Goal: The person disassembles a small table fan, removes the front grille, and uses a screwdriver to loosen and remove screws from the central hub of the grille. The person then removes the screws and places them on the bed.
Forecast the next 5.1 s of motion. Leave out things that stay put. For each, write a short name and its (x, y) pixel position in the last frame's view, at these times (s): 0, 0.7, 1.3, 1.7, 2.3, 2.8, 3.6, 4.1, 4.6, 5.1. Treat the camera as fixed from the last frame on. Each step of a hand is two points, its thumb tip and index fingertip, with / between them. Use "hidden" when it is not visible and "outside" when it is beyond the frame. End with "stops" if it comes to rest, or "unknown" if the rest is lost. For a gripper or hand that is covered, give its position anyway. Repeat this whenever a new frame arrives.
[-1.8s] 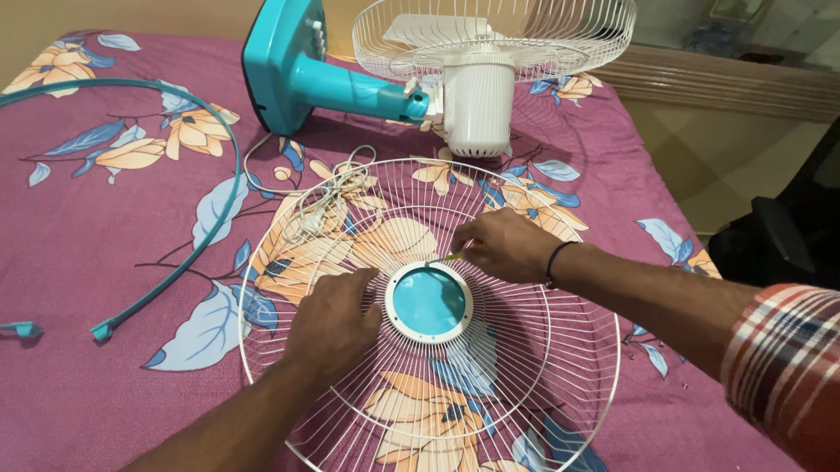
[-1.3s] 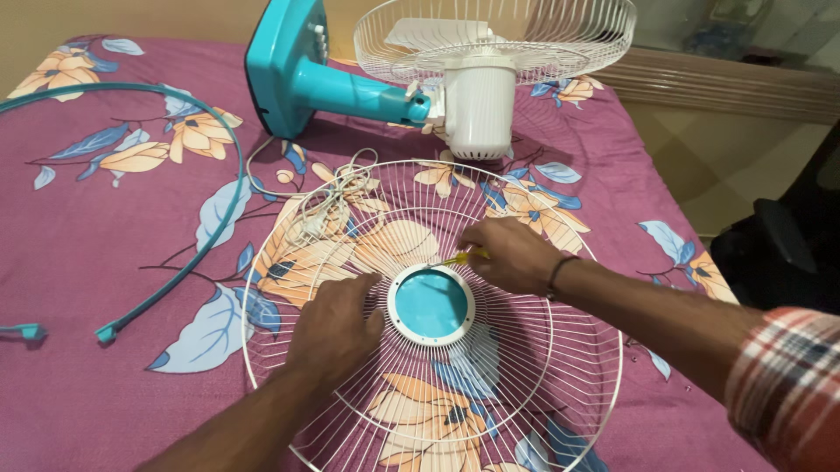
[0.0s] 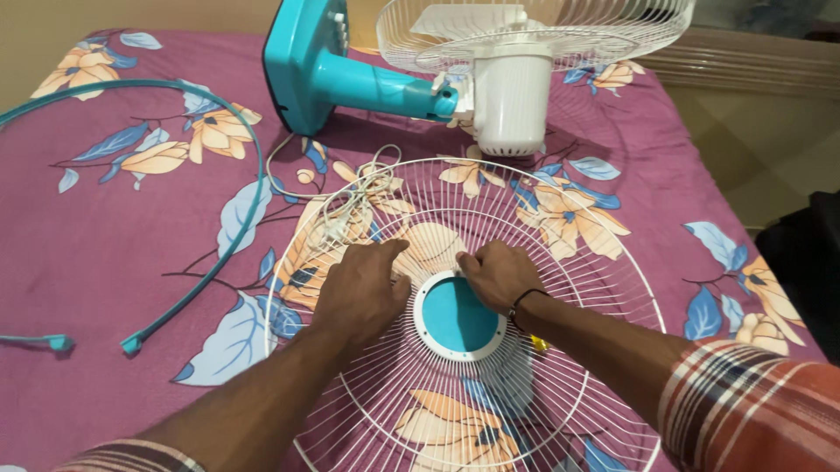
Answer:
small metal screw: hidden hidden (458, 271) (465, 271) (476, 270) (486, 269) (831, 318) outside (773, 418) (755, 423)
left hand: (403, 281)/(401, 242) (406, 292)/(401, 252) (397, 310)/(393, 270) (395, 311)/(390, 274) (395, 309)/(392, 273) (405, 315)/(400, 279) (688, 325)/(677, 283) (830, 403)/(800, 350) (729, 429)/(707, 369) (679, 434)/(651, 379)
right hand: (462, 258)/(477, 287) (467, 268)/(469, 273) (465, 276)/(461, 264) (468, 251)/(481, 282) (460, 274)/(466, 274) (490, 259)/(488, 254) (817, 323)/(818, 322) outside (768, 408)/(771, 407) (757, 413)/(752, 404)

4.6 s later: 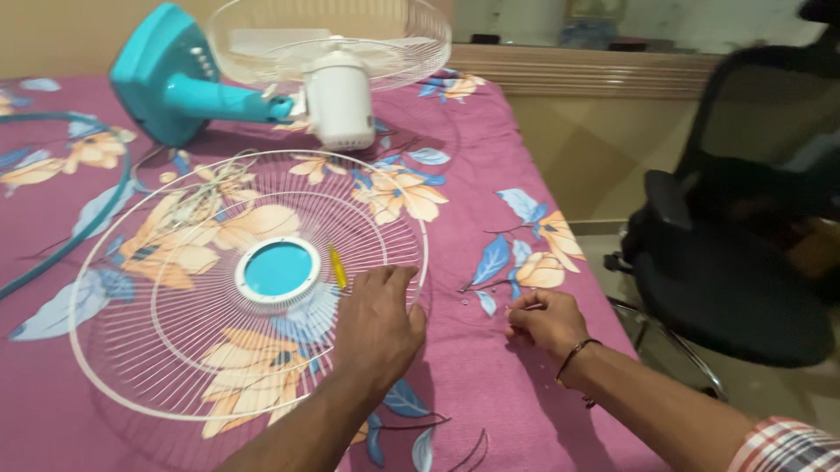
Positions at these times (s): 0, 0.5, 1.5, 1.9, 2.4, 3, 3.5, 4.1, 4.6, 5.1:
white wire front fan grille: (268, 274) (268, 274) (268, 274) (268, 274) (268, 274) (268, 274) (298, 278) (286, 265) (237, 242) (90, 256)
yellow-handled screwdriver: (336, 264) (336, 264) (336, 264) (336, 264) (336, 264) (327, 259) (333, 259) (373, 233) (367, 206) (248, 203)
left hand: (416, 307)/(409, 269) (379, 314)/(370, 282) (379, 308)/(366, 275) (278, 333)/(263, 303) (206, 326)/(190, 286) (115, 287)/(88, 241) (123, 324)/(122, 326) (101, 319)/(124, 337) (44, 347)/(80, 365) outside
right hand: (511, 314)/(513, 313) (506, 320)/(505, 315) (527, 302)/(522, 301) (458, 284)/(454, 287) (364, 269)/(365, 248) (329, 289)/(328, 286) (330, 283)/(339, 261) (368, 255)/(374, 259) (370, 221)/(373, 199) (241, 217)/(253, 196)

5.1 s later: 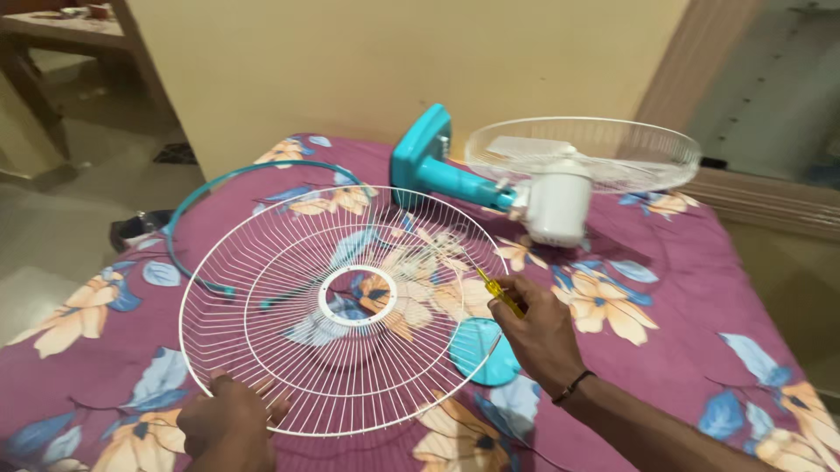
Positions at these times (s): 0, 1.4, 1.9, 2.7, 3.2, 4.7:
white wire front fan grille: (356, 298) (285, 230) stops
yellow-handled screwdriver: (493, 287) (339, 223) (311, 223) (291, 234) (263, 212) (354, 241)
left hand: (212, 372)/(229, 396) (220, 266)/(224, 277) (178, 260)/(166, 260) (247, 236)/(244, 230) (283, 224)/(280, 215) (530, 359)/(515, 334)
right hand: (493, 301)/(500, 282) (357, 234)/(368, 239) (330, 236)/(334, 232) (302, 257)/(301, 242) (355, 229)/(355, 221) (646, 364)/(633, 353)

